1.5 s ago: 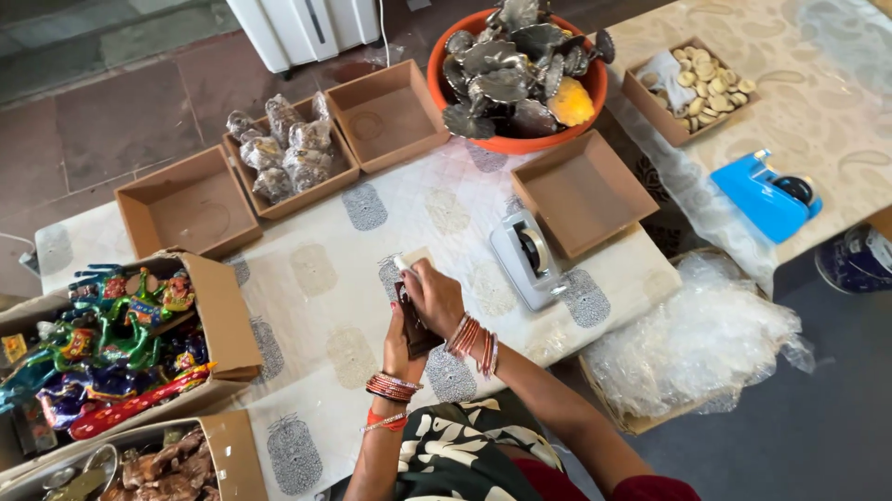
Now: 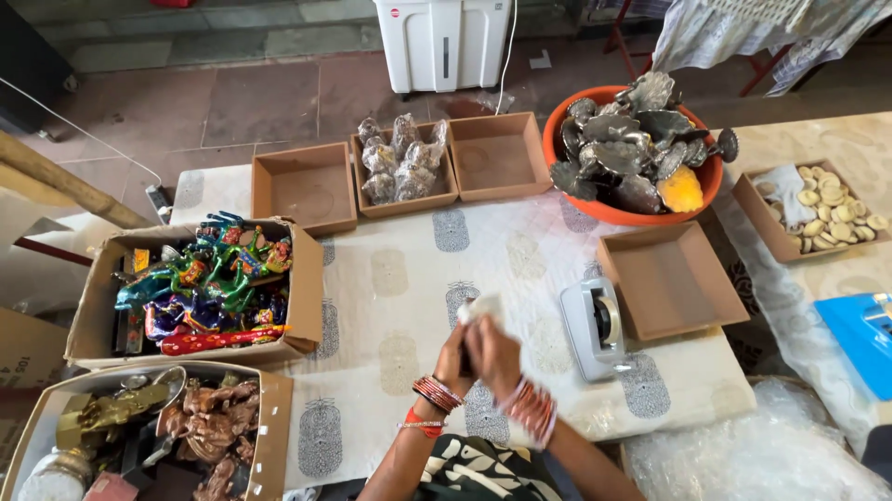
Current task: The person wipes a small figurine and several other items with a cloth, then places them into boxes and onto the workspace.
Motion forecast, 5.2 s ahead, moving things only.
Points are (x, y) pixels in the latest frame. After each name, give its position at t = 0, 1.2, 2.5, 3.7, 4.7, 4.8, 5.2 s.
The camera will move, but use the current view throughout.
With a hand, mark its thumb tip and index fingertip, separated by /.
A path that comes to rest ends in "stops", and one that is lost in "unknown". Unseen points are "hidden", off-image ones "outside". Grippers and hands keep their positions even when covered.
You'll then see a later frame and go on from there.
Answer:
small brown carved figurine: (470, 355) (480, 337) (456, 316) (462, 312) (472, 332) (480, 345) (460, 324)
small white wiping cloth: (482, 309) (493, 282) (475, 328) (481, 335) (481, 322) (489, 306) (467, 317)
left hand: (460, 320)/(483, 315) (465, 317)/(492, 321) (442, 307)/(468, 296) (443, 301)/(474, 290) (458, 315)/(487, 319) (465, 324)/(486, 325) (443, 307)/(460, 287)
right hand: (470, 329)/(474, 327) (491, 290)/(493, 294) (484, 354)/(484, 339) (494, 355)/(477, 341) (480, 351)/(474, 327) (491, 329)/(487, 306) (469, 352)/(456, 329)

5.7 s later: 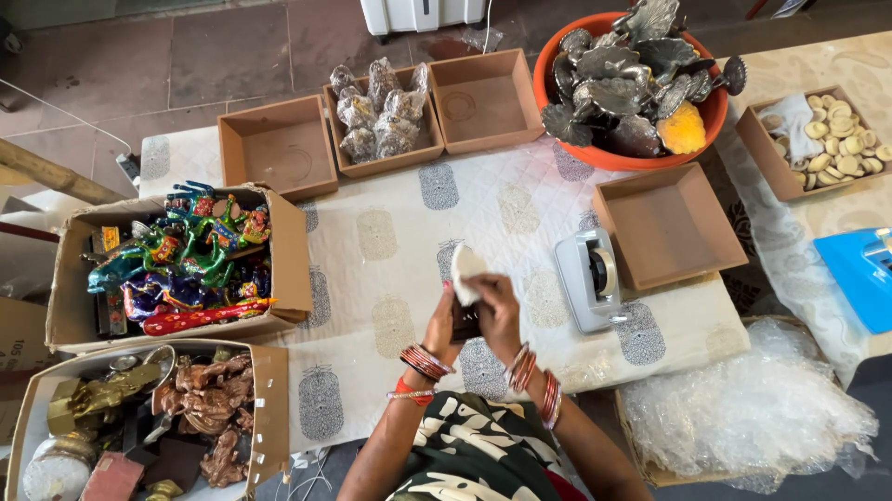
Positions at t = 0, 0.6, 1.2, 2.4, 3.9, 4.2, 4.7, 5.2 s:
small brown carved figurine: (464, 313) (479, 309) (475, 301) (468, 318) (467, 309) (464, 306) (472, 311) (454, 296)
small white wiping cloth: (467, 271) (488, 248) (489, 285) (469, 277) (473, 262) (445, 290) (472, 275) (468, 310)
left hand: (444, 288)/(467, 278) (454, 284)/(484, 279) (460, 287)/(456, 271) (454, 289)/(483, 285) (444, 290)/(476, 295) (452, 294)/(478, 291) (445, 288)/(477, 283) (429, 280)/(462, 276)
right hand: (479, 297)/(463, 283) (497, 267)/(492, 251) (486, 293)/(481, 284) (484, 300)/(471, 289) (478, 283)/(471, 266) (463, 302)/(452, 282) (483, 291)/(473, 275) (485, 314)/(470, 311)

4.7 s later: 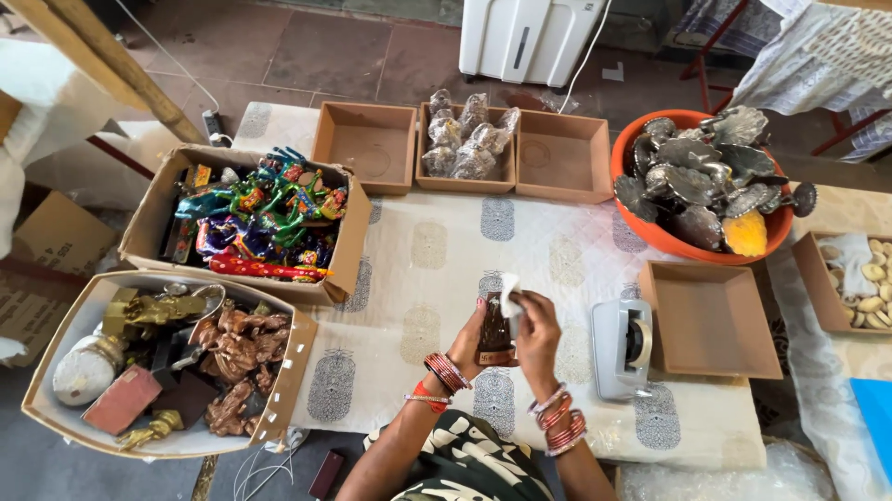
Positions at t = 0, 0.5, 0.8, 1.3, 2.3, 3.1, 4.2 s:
small brown carved figurine: (495, 331) (485, 311) (489, 310) (483, 315) (492, 310) (487, 314) (498, 333)
small white wiping cloth: (509, 296) (494, 329) (495, 333) (495, 334) (476, 331) (497, 333) (506, 291)
left hand: (476, 303)/(506, 307) (466, 290)/(497, 295) (465, 288)/(499, 301) (461, 288)/(498, 306) (459, 288)/(500, 310) (454, 294)/(497, 308) (467, 297)/(513, 321)
right hand: (514, 314)/(511, 296) (509, 337)/(497, 329) (507, 338)/(495, 330) (505, 341)/(496, 333) (497, 344)/(479, 332) (517, 352)/(499, 334) (514, 308)/(509, 292)

